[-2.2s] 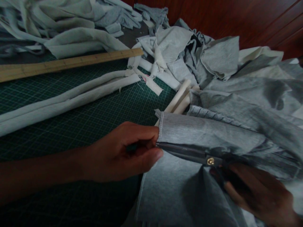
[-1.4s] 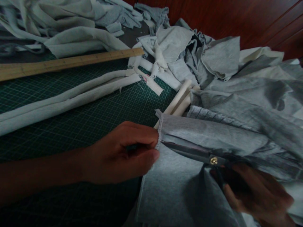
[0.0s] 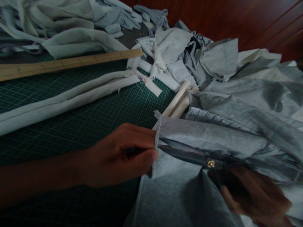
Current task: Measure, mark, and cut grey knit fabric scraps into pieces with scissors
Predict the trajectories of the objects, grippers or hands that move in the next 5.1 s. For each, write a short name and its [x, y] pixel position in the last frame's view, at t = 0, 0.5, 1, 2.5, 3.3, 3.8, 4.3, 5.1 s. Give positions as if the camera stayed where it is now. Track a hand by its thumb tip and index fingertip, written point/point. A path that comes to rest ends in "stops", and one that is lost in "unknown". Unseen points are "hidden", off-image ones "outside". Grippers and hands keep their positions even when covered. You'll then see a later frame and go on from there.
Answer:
hemmed grey knit fabric piece: [188, 177] [186, 177] [185, 177] [184, 174] [184, 173] [185, 172] [183, 172] [185, 180]
left hand: [161, 156]/[145, 177] [160, 157]/[145, 177] [155, 159]/[132, 175] [156, 154]/[134, 170] unknown

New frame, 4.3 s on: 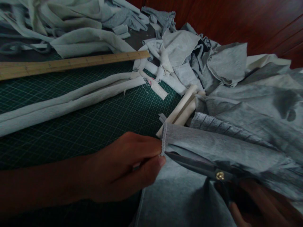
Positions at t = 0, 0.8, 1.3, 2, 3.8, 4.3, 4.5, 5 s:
black-handled tailor's scissors: [220, 176] [215, 172] [208, 170] [212, 173] [212, 172] [212, 173] [212, 174] [213, 164]
hemmed grey knit fabric piece: [193, 183] [196, 193] [196, 205] [196, 201] [195, 191] [195, 184] [194, 186] [197, 186]
left hand: [163, 160]/[149, 179] [163, 156]/[139, 176] [161, 159]/[135, 177] [157, 162]/[131, 177] [167, 152]/[146, 164] [160, 154]/[138, 168] [160, 154]/[139, 169] [165, 142]/[149, 158]
right hand: [238, 195]/[232, 189] [233, 189]/[229, 185] [229, 194]/[222, 186] [234, 194]/[228, 187] [233, 197]/[225, 190] [228, 196]/[223, 188] [232, 195]/[225, 188] [227, 193]/[225, 183]

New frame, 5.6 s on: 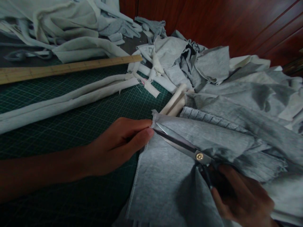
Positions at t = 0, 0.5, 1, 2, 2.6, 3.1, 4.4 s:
black-handled tailor's scissors: [200, 157] [200, 157] [201, 160] [203, 162] [200, 163] [197, 163] [204, 162]
left hand: [154, 131]/[139, 151] [154, 132]/[141, 152] [154, 143]/[137, 161] [152, 142]/[132, 160] [151, 142]/[132, 161] [153, 143]/[133, 161] [155, 139]/[144, 158]
right hand: [215, 179]/[213, 171] [215, 179]/[213, 172] [215, 180]/[213, 174] [218, 182]/[214, 175] [217, 182]/[212, 174] [215, 179]/[209, 175] [219, 181]/[214, 175]

